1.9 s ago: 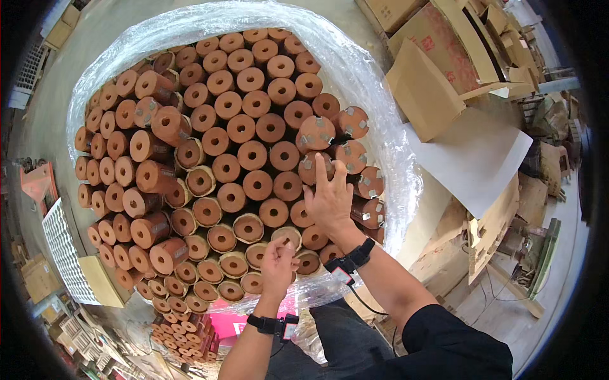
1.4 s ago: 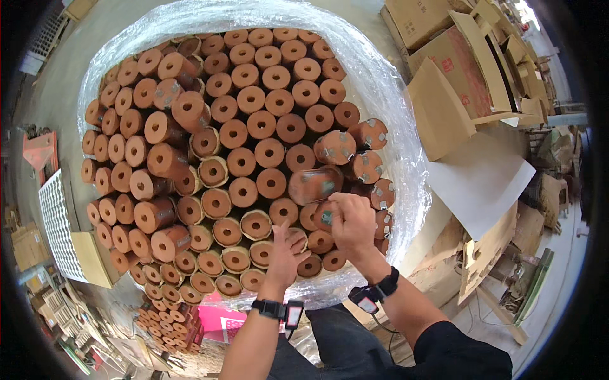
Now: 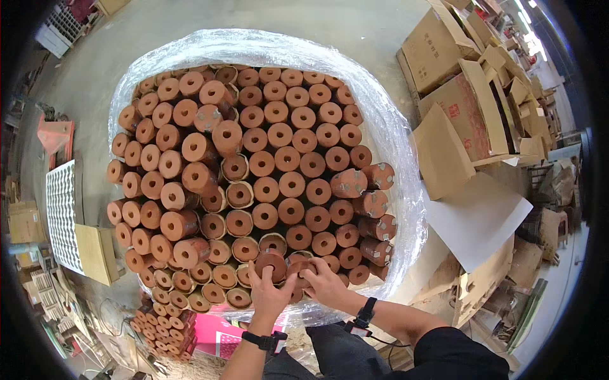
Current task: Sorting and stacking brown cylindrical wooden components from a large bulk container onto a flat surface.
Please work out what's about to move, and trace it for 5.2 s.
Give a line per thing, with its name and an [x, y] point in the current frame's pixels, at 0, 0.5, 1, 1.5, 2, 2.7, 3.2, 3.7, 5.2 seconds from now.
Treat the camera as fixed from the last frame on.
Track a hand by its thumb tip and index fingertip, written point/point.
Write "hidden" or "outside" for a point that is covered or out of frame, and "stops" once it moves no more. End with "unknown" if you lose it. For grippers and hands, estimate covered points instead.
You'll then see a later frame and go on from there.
brown wooden cylinder: [271, 266] [275, 267] [247, 276] [239, 265] [239, 261] [243, 263] [241, 263] [223, 330] [146, 301]
brown wooden cylinder: [302, 271] [304, 270] [274, 286] [260, 296] [261, 297] [267, 296] [258, 320] [250, 343] [158, 302]
brown wooden cylinder: [349, 183] [342, 189] [309, 205] [263, 272] [265, 266] [270, 268] [267, 268] [216, 341] [128, 296]
brown wooden cylinder: [371, 203] [371, 203] [371, 203] [371, 203] [367, 208] [300, 258] [301, 280] [284, 304] [156, 287]
left hand: [291, 277]/[271, 266] [306, 275]/[275, 268] [266, 296]/[250, 279] [255, 296]/[244, 272] [264, 290]/[268, 269] [266, 286]/[270, 264] [266, 281]/[268, 261] [248, 341]/[239, 325] [157, 302]/[147, 288]
right hand: [305, 290]/[303, 273] [344, 193]/[341, 171] [311, 221]/[315, 190] [281, 278]/[263, 252] [353, 216]/[357, 192] [307, 272]/[304, 260] [310, 294]/[312, 256] [287, 323]/[294, 284] [166, 291]/[152, 276]

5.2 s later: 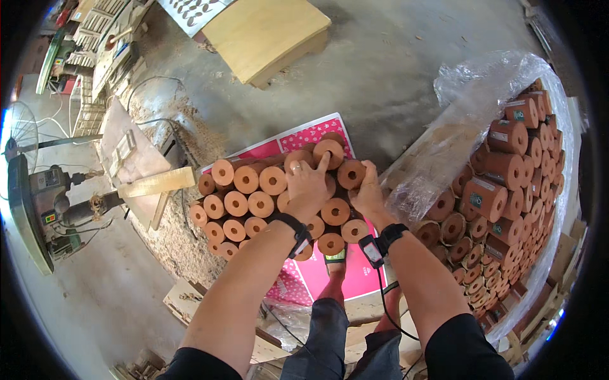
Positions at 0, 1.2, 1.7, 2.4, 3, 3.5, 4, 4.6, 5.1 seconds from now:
left hand: [320, 184]/[326, 155] [478, 310]/[487, 277] [507, 325]/[514, 300] [501, 313]/[503, 290] [500, 299]/[497, 281] [503, 286]/[498, 274] [456, 304]/[447, 295] [381, 339]/[372, 336] [442, 303]/[431, 298]
right hand: [350, 188]/[362, 160] [463, 317]/[460, 311] [422, 350]/[419, 349] [433, 342]/[429, 339] [438, 330]/[433, 326] [452, 308]/[446, 310] [483, 302]/[478, 299] [471, 320]/[467, 321] [455, 314]/[450, 307]

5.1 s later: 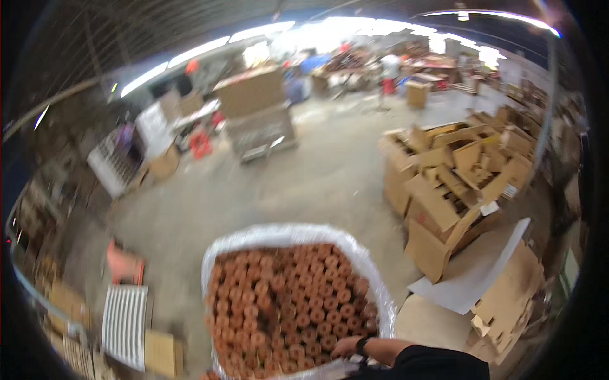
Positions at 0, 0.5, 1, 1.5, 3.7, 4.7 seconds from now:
brown wooden cylinder: [370, 307] [370, 307] [370, 307] [370, 307] [370, 307] [333, 331]
left hand: [264, 377]/[267, 379] [270, 344]/[272, 347] [276, 340]/[279, 343] [274, 344]/[277, 347] outside [307, 367]/[304, 367]
right hand: [332, 359]/[332, 359] [353, 328]/[356, 332] [381, 333]/[386, 333] [368, 330]/[373, 337] [375, 334]/[379, 338] [340, 343]/[335, 329]

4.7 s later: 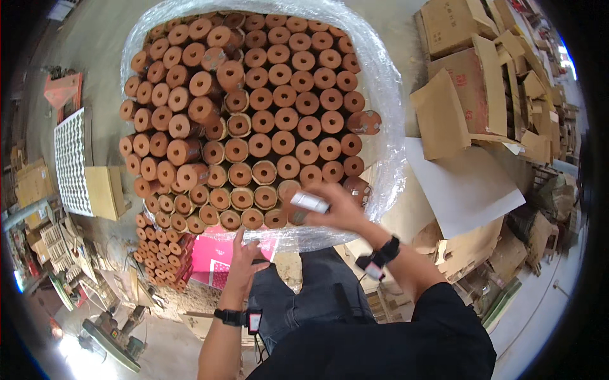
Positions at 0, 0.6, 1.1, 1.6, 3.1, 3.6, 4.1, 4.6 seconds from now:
brown wooden cylinder: [364, 123] [364, 123] [364, 123] [364, 123] [352, 133] [315, 180] [338, 187] [274, 210]
brown wooden cylinder: [306, 202] [271, 237] [274, 239] [249, 191] [256, 191] [262, 192] [270, 189] hidden
brown wooden cylinder: [356, 190] [349, 181] [277, 207] [276, 179] [283, 174] [286, 172] [295, 167] [216, 245]
brown wooden cylinder: hidden hidden hidden [311, 177] [289, 205] [293, 205] [306, 197] [235, 260]
left hand: [255, 245]/[250, 235] [271, 225]/[260, 216] [280, 222]/[264, 200] [278, 201]/[264, 171] [285, 207]/[278, 173] [289, 203]/[291, 177] [300, 189]/[295, 168] [236, 265]/[216, 250]
right hand: [309, 220]/[306, 191] [345, 203]/[348, 173] [287, 224]/[282, 188] [306, 197]/[312, 176] [353, 144]/[363, 129] [312, 186]/[320, 157] [335, 198]/[341, 178] [282, 227]/[278, 211]

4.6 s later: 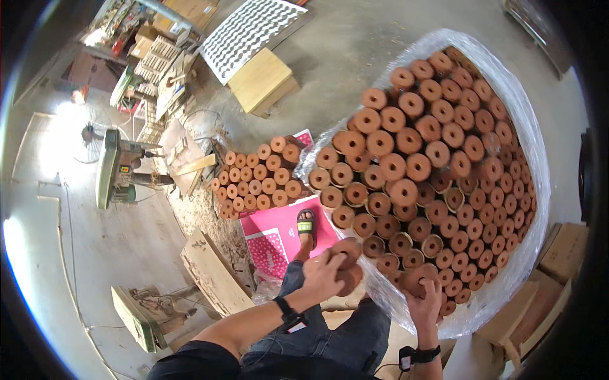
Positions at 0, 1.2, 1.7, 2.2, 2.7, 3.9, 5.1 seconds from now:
brown wooden cylinder: hidden [305, 161] [295, 154] [283, 144] [283, 144] hidden hidden
brown wooden cylinder: [419, 279] [311, 180] [301, 166] [290, 151] [290, 151] [309, 164] [291, 147]
brown wooden cylinder: hidden hidden hidden [242, 204] [233, 225] [245, 210] [252, 213]
brown wooden cylinder: [345, 252] [244, 221] [261, 209] [261, 188] [294, 133] [299, 151] [266, 163]
brown wooden cylinder: [346, 278] [253, 237] [265, 228] [260, 207] [251, 223] [270, 201] [275, 198]
left hand: [341, 281]/[343, 256] [243, 245]/[238, 228] [261, 236]/[259, 215] [258, 214]/[259, 192] [244, 232]/[246, 218] [264, 218]/[268, 200] [272, 216]/[272, 196]
right hand: [408, 294]/[421, 283] [311, 191]/[310, 180] [286, 160]/[289, 149] [264, 193]/[268, 183] [290, 125]/[301, 127] [300, 170]/[313, 153] [270, 175]/[266, 160]

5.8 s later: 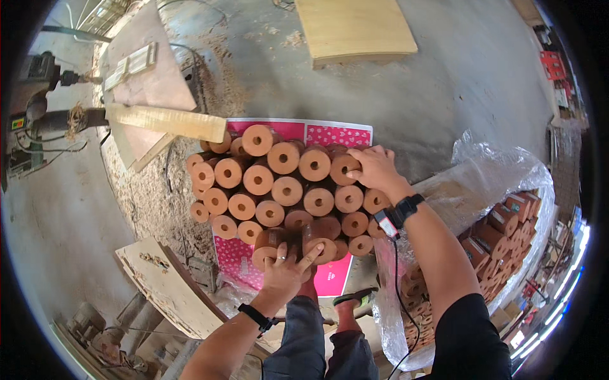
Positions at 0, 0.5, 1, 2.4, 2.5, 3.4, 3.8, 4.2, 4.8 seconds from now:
brown wooden cylinder: [371, 161] [388, 176] [379, 157] [375, 160] stops
brown wooden cylinder: [267, 252] [269, 251] [276, 251] [211, 225] [216, 232] [228, 212] [222, 212] stops
brown wooden cylinder: [321, 242] [315, 244] [323, 242] [287, 256] [288, 257] [274, 233] [257, 222] stops
brown wooden cylinder: [473, 255] [473, 255] [473, 255] [473, 255] [473, 255] [473, 255] [473, 255] [473, 255] [396, 289]
brown wooden cylinder: hidden hidden hidden hidden hidden hidden [486, 234] [480, 262] [465, 280]
left hand: [305, 267]/[323, 246] [303, 268]/[314, 245] [313, 268]/[324, 243] [247, 243]/[252, 224] [246, 258]/[252, 240] [240, 247]/[253, 233] [237, 268]/[236, 248] [384, 296]/[395, 271] [387, 298]/[382, 273]
right hand: [352, 174]/[352, 150] [367, 180]/[370, 157] [385, 156]/[392, 142] [286, 261]/[295, 240] [286, 261]/[295, 242] [271, 237]/[279, 212] [276, 243]/[287, 221] [462, 282]/[482, 269] [455, 292]/[487, 282]

